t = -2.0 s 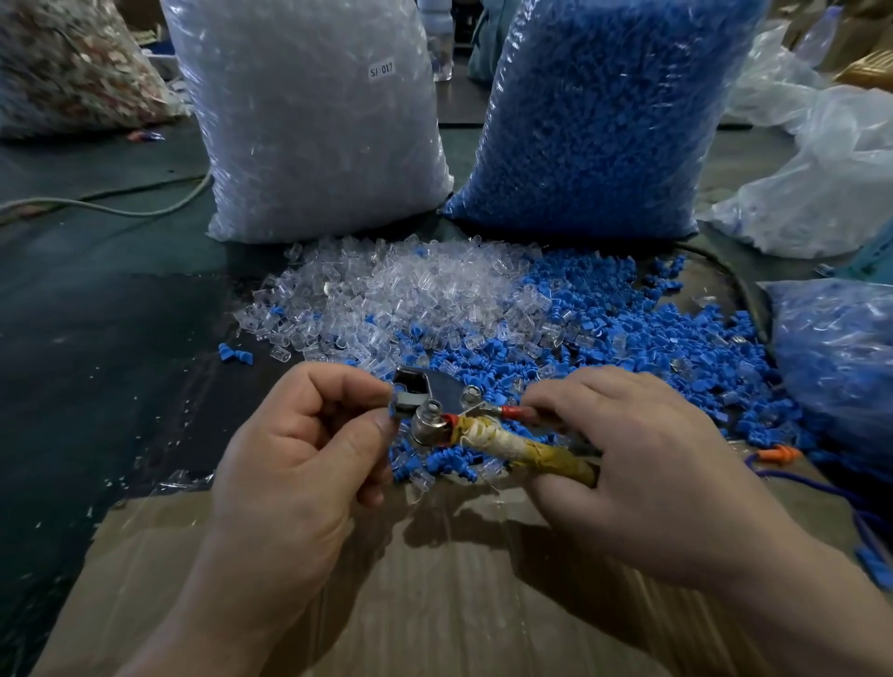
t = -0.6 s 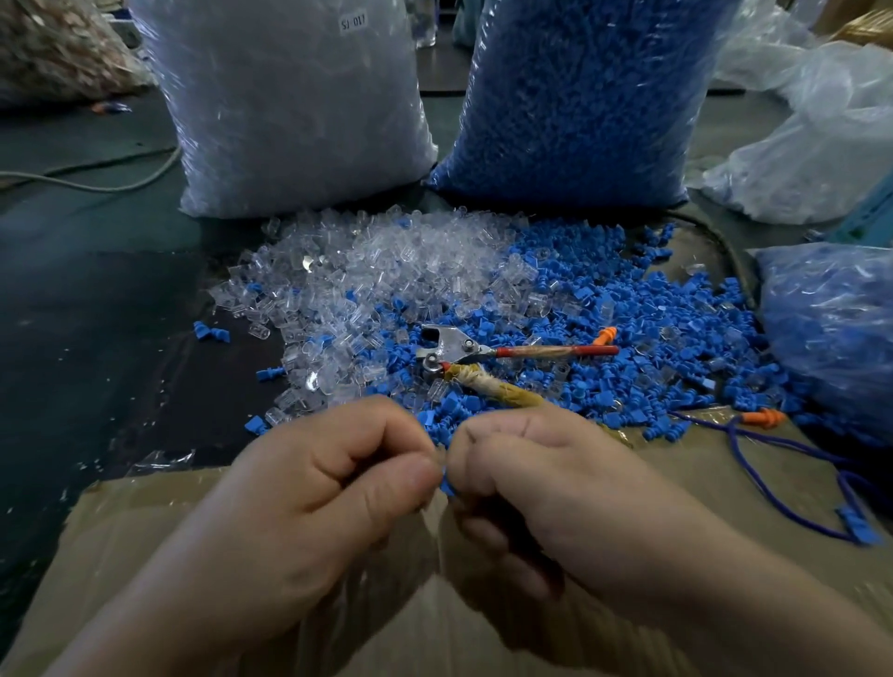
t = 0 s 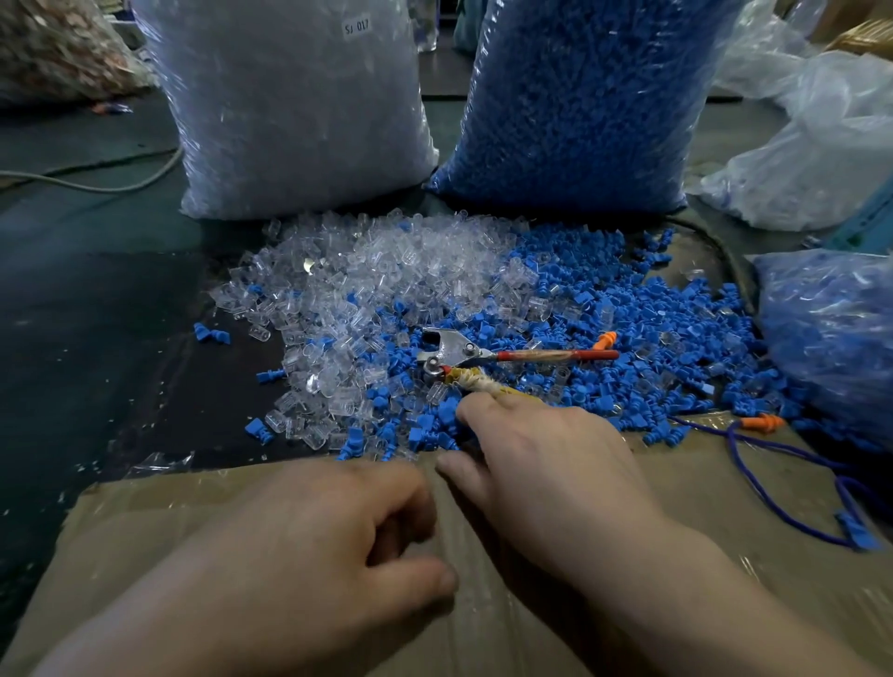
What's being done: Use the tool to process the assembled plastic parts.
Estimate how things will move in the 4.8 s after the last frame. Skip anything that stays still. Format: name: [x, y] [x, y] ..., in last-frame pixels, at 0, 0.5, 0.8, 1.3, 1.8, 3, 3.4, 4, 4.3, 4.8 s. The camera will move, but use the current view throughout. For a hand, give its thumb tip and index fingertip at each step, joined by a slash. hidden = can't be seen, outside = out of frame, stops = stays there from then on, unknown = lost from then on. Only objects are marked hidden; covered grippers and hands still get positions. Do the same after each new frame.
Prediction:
pliers with red and yellow taped handles: [488, 375] [488, 375] [488, 375] [488, 375] [488, 375] [488, 375] [488, 375] [488, 375] [480, 370] [499, 353]
blue and clear plastic part: [432, 532] [422, 578] stops
blue and clear plastic part: hidden hidden hidden [447, 379] [451, 396] [435, 406] [428, 419] [419, 429] [401, 413] [402, 405]
left hand: [460, 587]/[443, 500] [415, 444]/[411, 425] [403, 431]/[406, 424] [409, 394]/[395, 373] [434, 433]/[456, 386] [437, 438]/[440, 402] [431, 439]/[429, 417] [421, 434]/[419, 408] [394, 423]/[397, 407] [397, 415]/[393, 403]
right hand: [421, 446]/[461, 426] [434, 428]/[453, 420] [448, 400]/[466, 410] [449, 389]/[447, 406] [439, 407]/[436, 423] [444, 402]/[421, 396] [431, 423]/[430, 433] [422, 445]/[417, 431] [484, 400]/[487, 311] [512, 386]/[512, 310]

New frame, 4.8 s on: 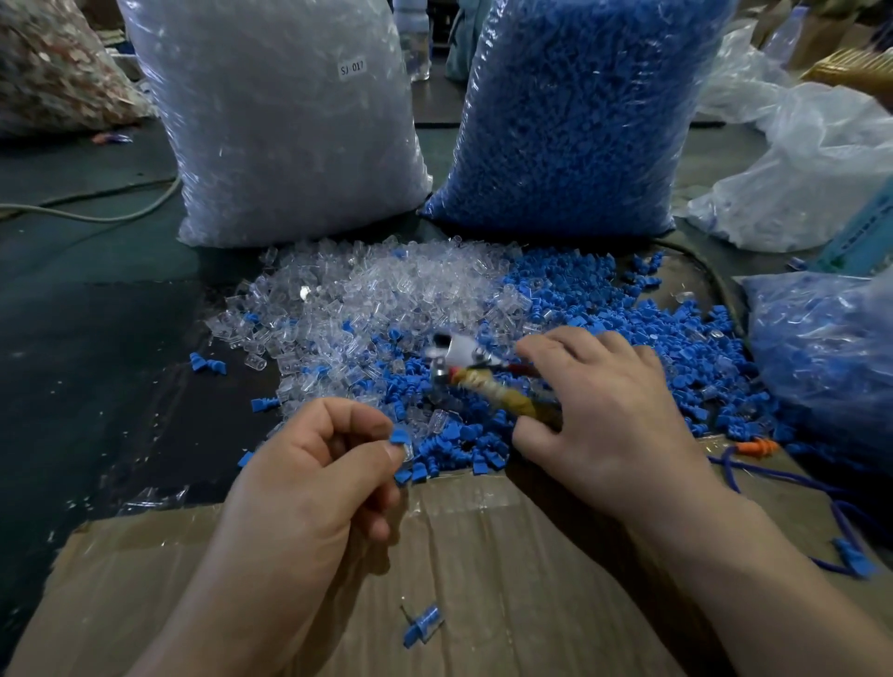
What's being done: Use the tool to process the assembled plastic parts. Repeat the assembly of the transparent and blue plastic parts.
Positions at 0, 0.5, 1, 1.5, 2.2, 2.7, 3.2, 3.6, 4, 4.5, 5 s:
pliers with red and yellow taped handles: [497, 385] [472, 435] [474, 446] [476, 441] [492, 393] stops
blue and clear plastic part: [400, 440] [381, 418] [387, 426] [382, 421] [426, 463] [434, 460] [427, 543] [421, 611] stops
left hand: [395, 449]/[392, 439] [376, 435]/[380, 420] [389, 446]/[388, 414] [381, 440]/[382, 409] [419, 464]/[428, 443] [440, 443]/[427, 479] [396, 572]/[415, 523] [418, 515]/[395, 464] [407, 482]/[400, 454] [400, 459]/[401, 436] [387, 441]/[390, 407]
right hand: [510, 417]/[508, 339] [512, 484]/[488, 402] [494, 491]/[480, 413] [499, 486]/[479, 419] [443, 453]/[456, 442] [434, 455]/[458, 486] [412, 542]/[426, 527] [411, 535]/[457, 522] [393, 485]/[412, 431] [435, 438]/[427, 418] [431, 438]/[433, 407]

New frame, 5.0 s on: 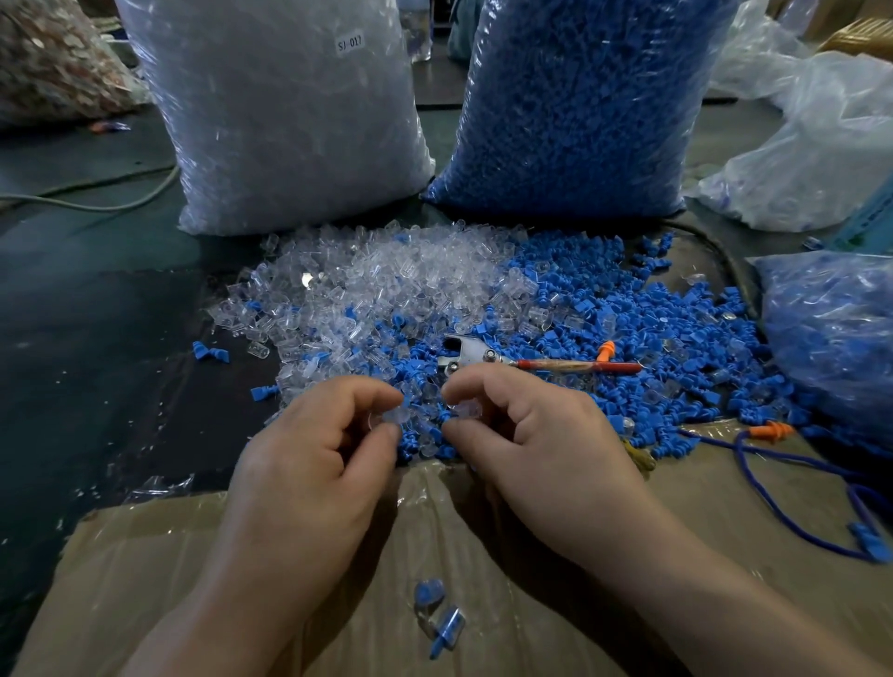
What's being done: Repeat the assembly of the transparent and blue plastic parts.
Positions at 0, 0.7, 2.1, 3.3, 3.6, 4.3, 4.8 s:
pliers with red and yellow taped handles: [491, 359] [491, 359] [491, 359] [491, 359] [501, 382] [482, 424] [486, 433]
blue and clear plastic part: hidden hidden [429, 443] [420, 447] [421, 444] [382, 405] [392, 410]
left hand: [394, 427]/[397, 392] [376, 418]/[366, 444] [421, 454]/[419, 426] [422, 461]/[423, 435] [419, 461]/[420, 434] [383, 426]/[377, 405] [400, 431]/[385, 404]
right hand: [439, 423]/[441, 392] [445, 465]/[464, 451] [434, 456]/[437, 442] [476, 427]/[454, 370] [512, 405]/[526, 334] [505, 464]/[486, 388] [490, 474]/[480, 401]

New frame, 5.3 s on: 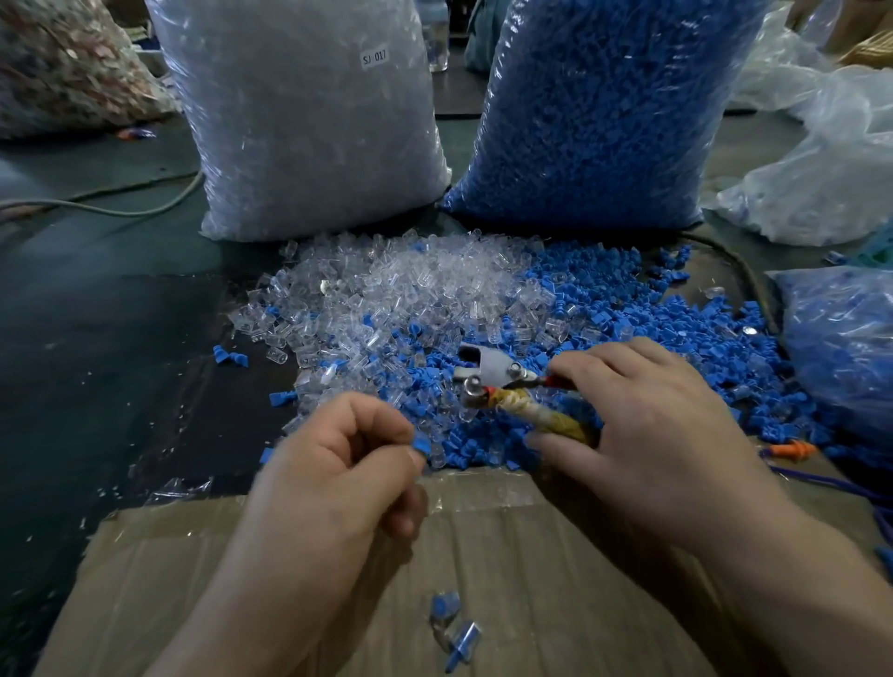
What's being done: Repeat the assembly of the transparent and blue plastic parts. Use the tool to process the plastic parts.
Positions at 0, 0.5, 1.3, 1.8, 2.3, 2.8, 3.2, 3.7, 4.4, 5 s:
pliers with red and yellow taped handles: [522, 399] [534, 385] stops
blue and clear plastic part: [420, 445] [455, 469] [454, 465] [474, 585] [483, 588] stops
left hand: [413, 453]/[421, 445] [452, 470]/[458, 446] [456, 453]/[429, 496] [472, 597]/[450, 577] [453, 481]/[443, 425] [446, 474]/[444, 459] [416, 414]/[408, 395] [419, 449]/[424, 419] [424, 447]/[427, 426] [399, 457]/[427, 432]
right hand: [529, 430]/[543, 374] [458, 475]/[476, 477] [447, 467]/[468, 490] [461, 485]/[503, 470] [444, 458]/[451, 427] [456, 435]/[457, 434] [478, 414]/[467, 392] [469, 434]/[473, 409] [467, 450]/[484, 449] [461, 442]/[473, 435]

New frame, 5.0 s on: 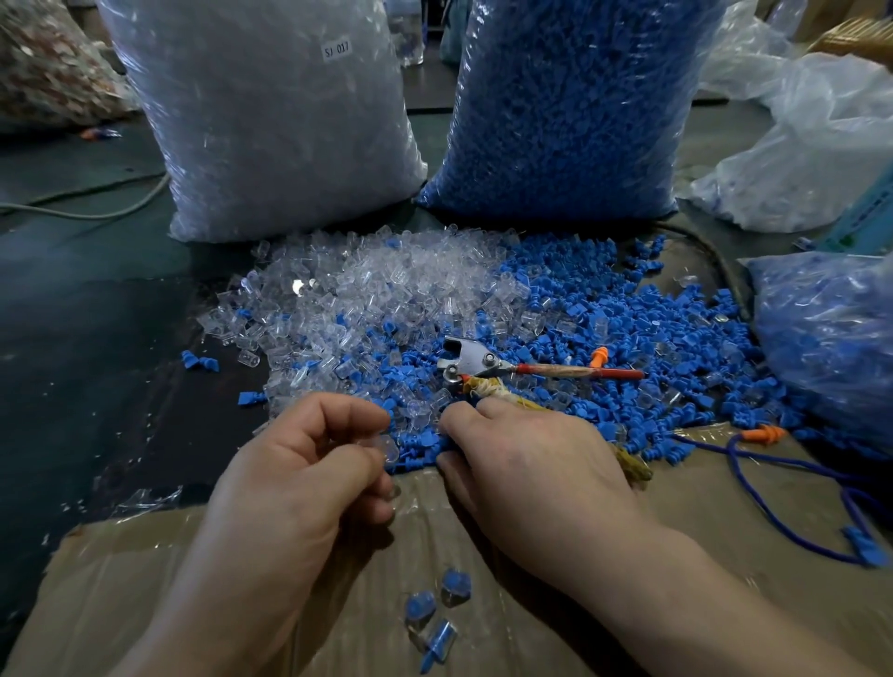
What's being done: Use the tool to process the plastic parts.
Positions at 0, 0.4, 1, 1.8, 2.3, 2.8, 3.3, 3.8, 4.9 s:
pliers with red and yellow taped handles: [500, 387] [500, 387] [500, 387] [500, 387] [500, 387] [500, 387] [500, 387] [500, 387] [464, 431]
blue and clear plastic part: hidden hidden hidden hidden [484, 419] [434, 430] [419, 441] [410, 441] [365, 419]
left hand: [372, 457]/[396, 432] [400, 467]/[401, 430] [396, 458]/[403, 429] [417, 454]/[422, 431] [422, 454]/[424, 437] [432, 455]/[423, 441] [424, 469]/[425, 449] [413, 460]/[407, 446] [366, 433]/[367, 413]
right hand: [434, 440]/[447, 432] [440, 454]/[439, 442] [418, 457]/[422, 444] [462, 445]/[435, 421] [488, 423]/[446, 408] [438, 445]/[439, 425] [429, 436]/[432, 439] [433, 456]/[425, 380] [489, 478]/[465, 390]

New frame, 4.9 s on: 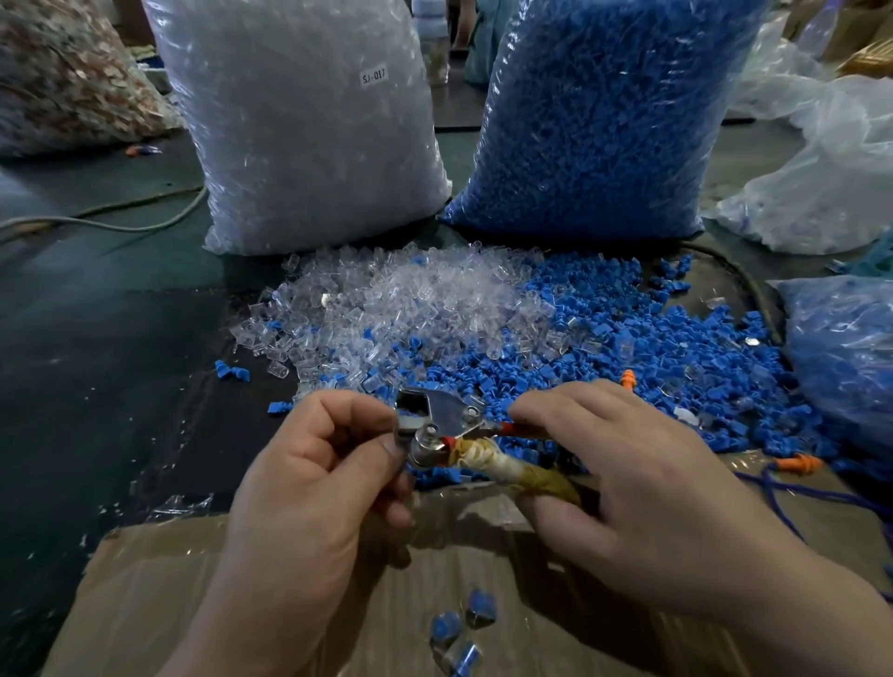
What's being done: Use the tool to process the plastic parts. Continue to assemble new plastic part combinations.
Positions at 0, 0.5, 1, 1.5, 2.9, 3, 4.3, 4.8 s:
pliers with red and yellow taped handles: [497, 451] [503, 454] [509, 405] stops
blue and clear plastic part: [402, 437] [402, 438] [435, 453] [468, 468] [587, 634] [587, 634] [587, 634] hidden
left hand: [400, 450]/[401, 429] [391, 452]/[388, 429] [433, 478]/[443, 459] [456, 450]/[463, 443] [356, 448]/[333, 433] [313, 434]/[289, 423] [387, 488]/[369, 472] [429, 510]/[412, 479]
right hand: [521, 499]/[495, 409] [507, 505]/[493, 441] [509, 435]/[534, 379] [474, 470]/[496, 485] [514, 461]/[533, 478] [583, 434]/[602, 465] [586, 596]/[589, 584] [457, 563]/[465, 543]

